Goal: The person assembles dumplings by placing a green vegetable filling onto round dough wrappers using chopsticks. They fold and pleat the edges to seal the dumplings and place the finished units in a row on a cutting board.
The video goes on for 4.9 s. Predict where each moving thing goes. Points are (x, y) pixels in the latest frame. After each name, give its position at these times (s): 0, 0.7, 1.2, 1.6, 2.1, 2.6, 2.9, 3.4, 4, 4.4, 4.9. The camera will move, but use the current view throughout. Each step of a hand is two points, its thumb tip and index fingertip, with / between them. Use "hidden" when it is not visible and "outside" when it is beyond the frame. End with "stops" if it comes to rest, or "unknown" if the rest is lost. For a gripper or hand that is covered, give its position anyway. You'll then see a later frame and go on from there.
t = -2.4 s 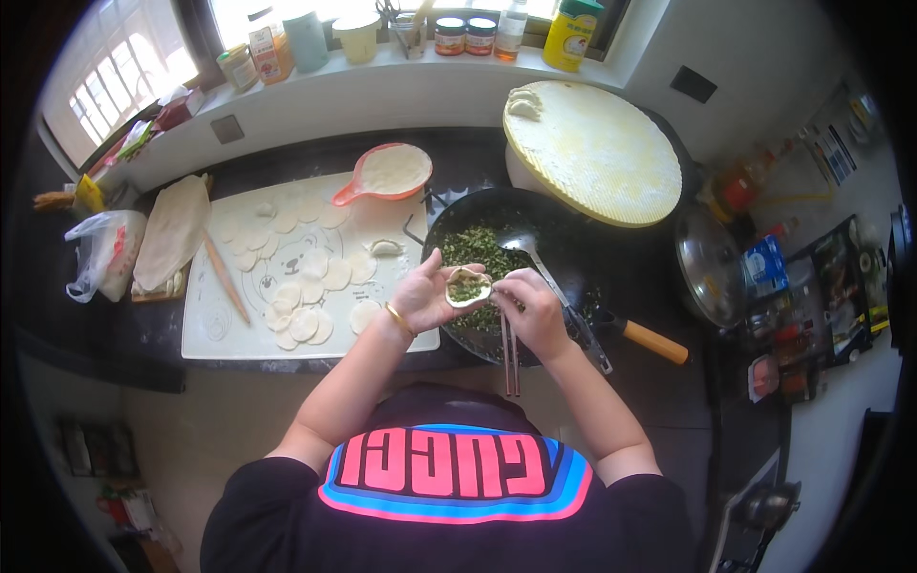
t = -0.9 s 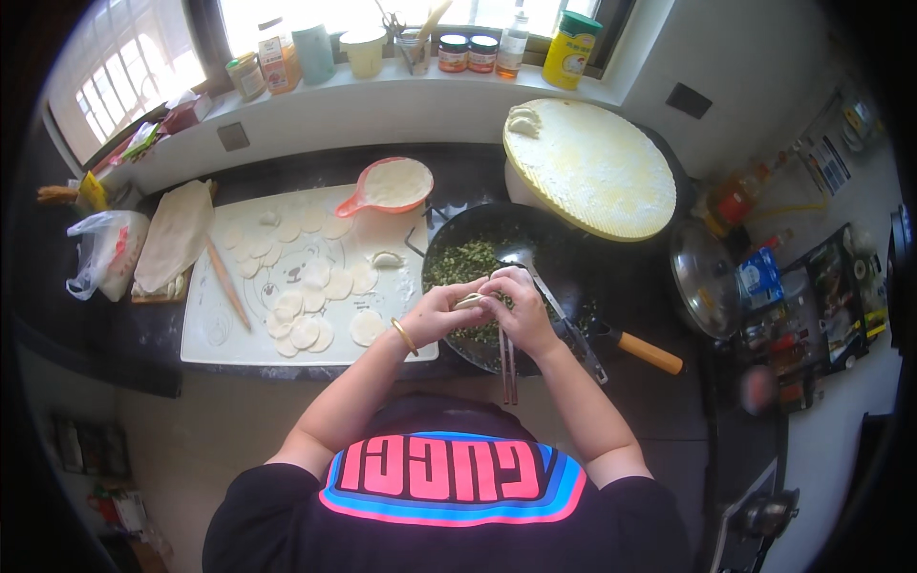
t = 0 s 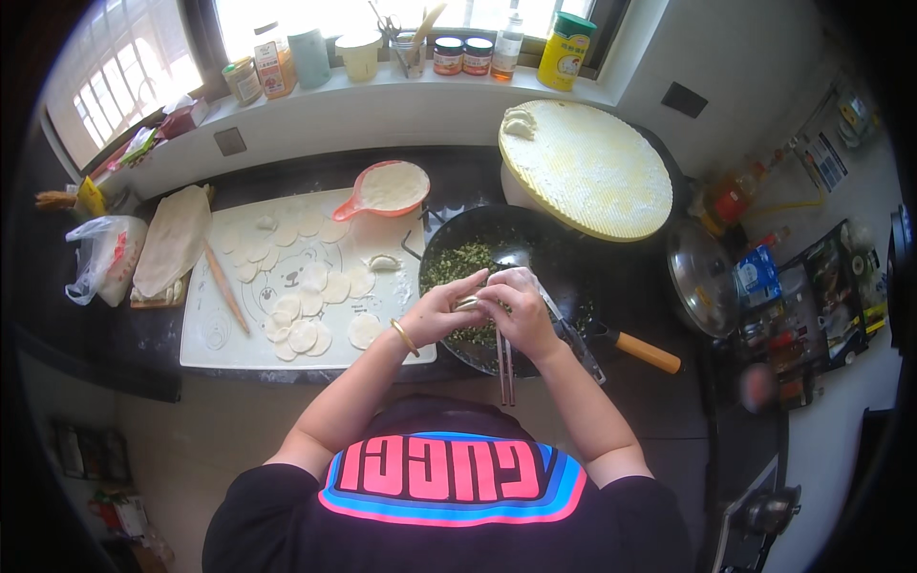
left hand: (481, 314)/(488, 273) (479, 307)/(481, 286) (467, 304)/(473, 285) (469, 308)/(477, 290) (475, 312)/(483, 292) (476, 313)/(483, 292) (479, 315)/(485, 291) (484, 313)/(479, 285) (484, 311)/(475, 279) (480, 312)/(472, 278) (479, 301)/(481, 279)
right hand: (485, 302)/(486, 296) (482, 298)/(483, 297) (495, 304)/(495, 291) (496, 307)/(496, 303) (499, 305)/(499, 297) (497, 303)/(497, 295) (493, 301)/(493, 298) (486, 304)/(487, 298) (508, 275)/(508, 268) (480, 301)/(481, 296) (486, 289)/(486, 284)

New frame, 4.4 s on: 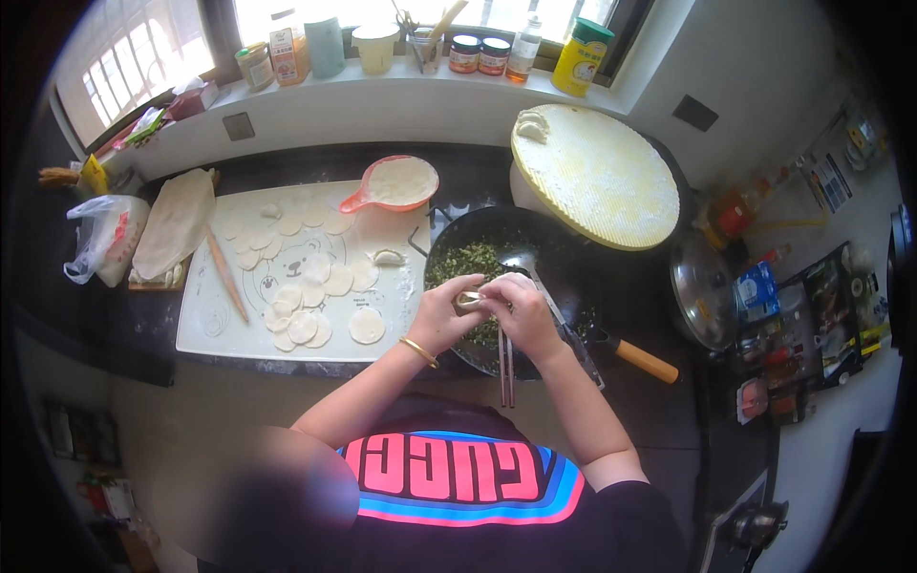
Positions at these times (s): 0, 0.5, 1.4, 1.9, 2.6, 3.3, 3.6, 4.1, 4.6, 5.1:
green-filled dumpling: (470, 299) (475, 288) (480, 292) (483, 301) (477, 304) (478, 313) (481, 314) stops
left hand: (485, 313)/(479, 278) (485, 301)/(488, 279) (483, 309)/(490, 289) (487, 318)/(479, 268) (482, 315)/(469, 267) (476, 316)/(474, 274) (487, 315)/(488, 281) (481, 320)/(483, 286) (480, 322)/(482, 288) (488, 324)/(491, 296)
right hand: (486, 301)/(488, 297) (493, 290)/(494, 285) (494, 285)/(491, 277) (490, 293)/(488, 288) (481, 294)/(481, 286) (477, 298)/(480, 291) (482, 297)/(486, 297) (486, 306)/(487, 304) stops

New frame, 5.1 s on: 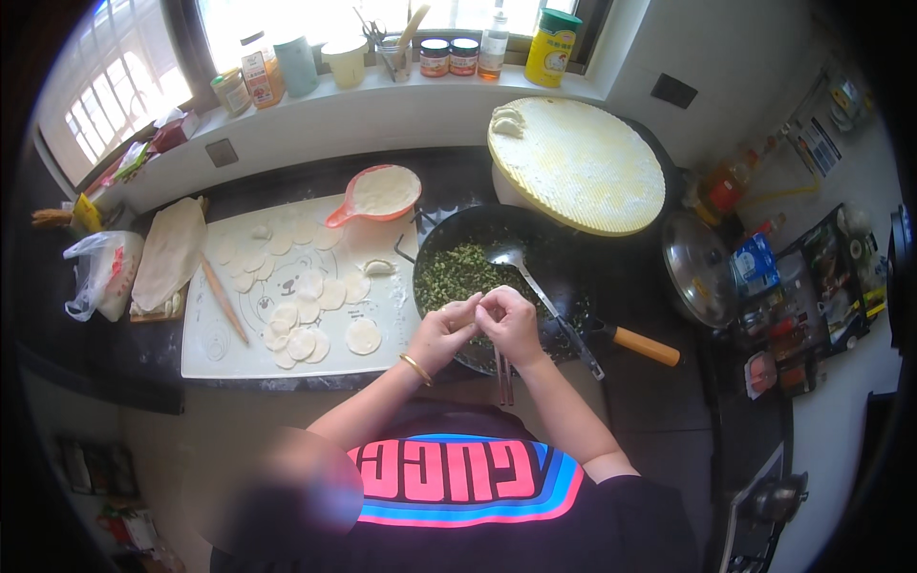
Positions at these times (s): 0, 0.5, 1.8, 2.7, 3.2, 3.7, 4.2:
green-filled dumpling: (476, 316) (478, 319) hidden (396, 297) (390, 288) (379, 283) (379, 283)
left hand: (480, 324)/(481, 296) (474, 323)/(475, 296) (387, 307)/(394, 296) (372, 307)/(372, 281) (366, 300)/(363, 281) (344, 287)/(346, 280) (330, 282)/(337, 286)
right hand: (478, 307)/(480, 302) (478, 308)/(479, 306) (383, 341)/(391, 324) (398, 305)/(398, 289) (395, 298)/(394, 282) (376, 289)/(380, 279) (347, 282)/(349, 284)

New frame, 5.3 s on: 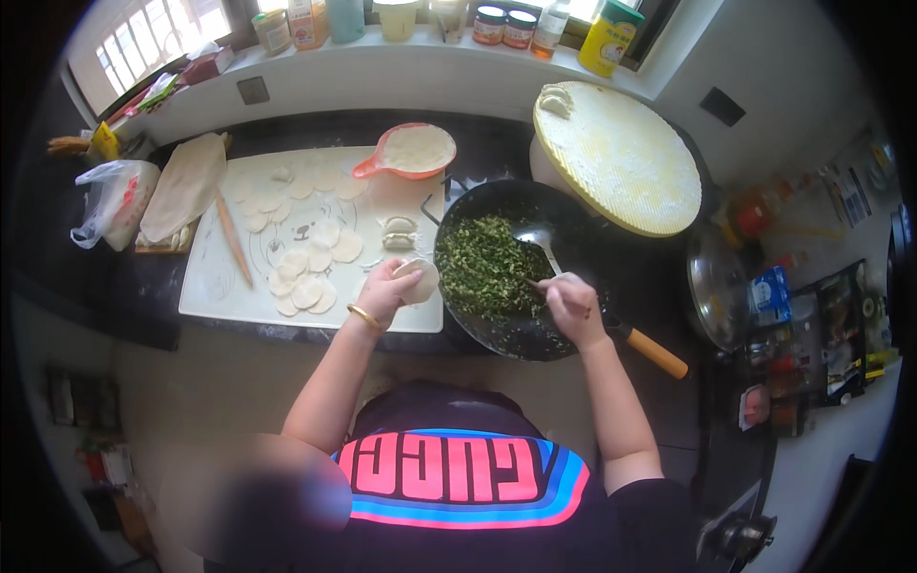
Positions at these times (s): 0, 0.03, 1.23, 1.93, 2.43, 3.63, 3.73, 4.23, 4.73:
round dough wrapper: (417, 281) (416, 278) (426, 262) (433, 263) (472, 248) (482, 266) (483, 265) (487, 269) (486, 274)
pair of brown chopsticks: (559, 294) (564, 293) (544, 284) (550, 280) (539, 290) (578, 297) (577, 300) (575, 287) (568, 276)
left hand: (417, 271)/(419, 262) (420, 270)/(419, 261) (397, 245)/(429, 241) (396, 235)/(444, 240) (441, 217)/(486, 222) (453, 231)/(493, 249) (454, 230)/(492, 247) (458, 232)/(498, 251) (461, 235)/(500, 255)
right hand: (550, 291)/(545, 288) (556, 285)/(552, 282) (552, 269)/(547, 274) (573, 270)/(562, 275) (548, 297)/(548, 293) (620, 287)/(605, 293) (618, 287)/(604, 294) (613, 276)/(598, 282) (608, 260)/(595, 269)

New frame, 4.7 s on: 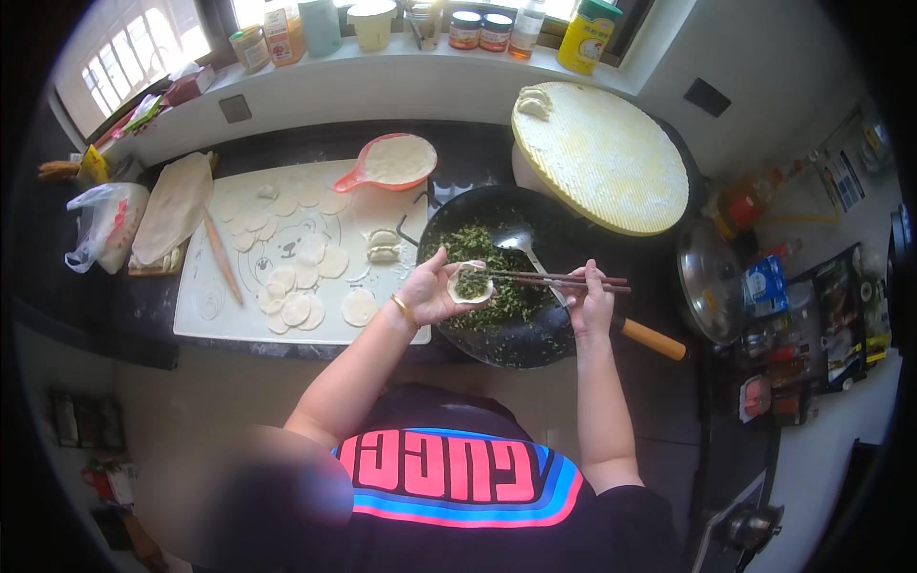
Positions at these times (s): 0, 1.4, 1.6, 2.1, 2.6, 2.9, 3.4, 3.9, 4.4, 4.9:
pair of brown chopsticks: (553, 281) (495, 348) stops
left hand: (443, 245)/(483, 263) (430, 242)/(472, 258) (441, 251)/(475, 257) (471, 288)/(481, 258) (470, 284)/(479, 267) (467, 280)/(479, 267) (471, 283)/(483, 268) (472, 285)/(484, 267) (477, 295)/(484, 258) (483, 294)/(481, 250)
right hand: (593, 262)/(580, 272) (473, 303)/(476, 287) (474, 289)/(479, 283) (478, 279)/(482, 271) (490, 276)/(492, 265) (493, 290)/(494, 283) (496, 286)/(496, 278) (494, 280)/(496, 274) (492, 281)/(494, 277) (489, 275)/(490, 270)

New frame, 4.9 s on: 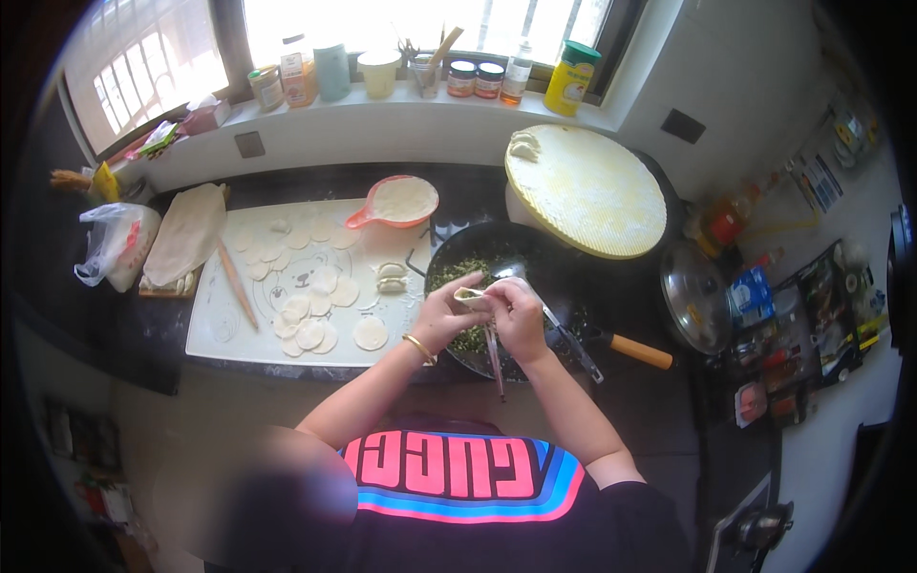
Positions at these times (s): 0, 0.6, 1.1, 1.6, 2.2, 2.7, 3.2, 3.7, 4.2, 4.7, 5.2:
round dough wrapper: (471, 298) (474, 300) (477, 299) (480, 303) (483, 305) (483, 310) (479, 318) (478, 316) (478, 315) (478, 313) hidden

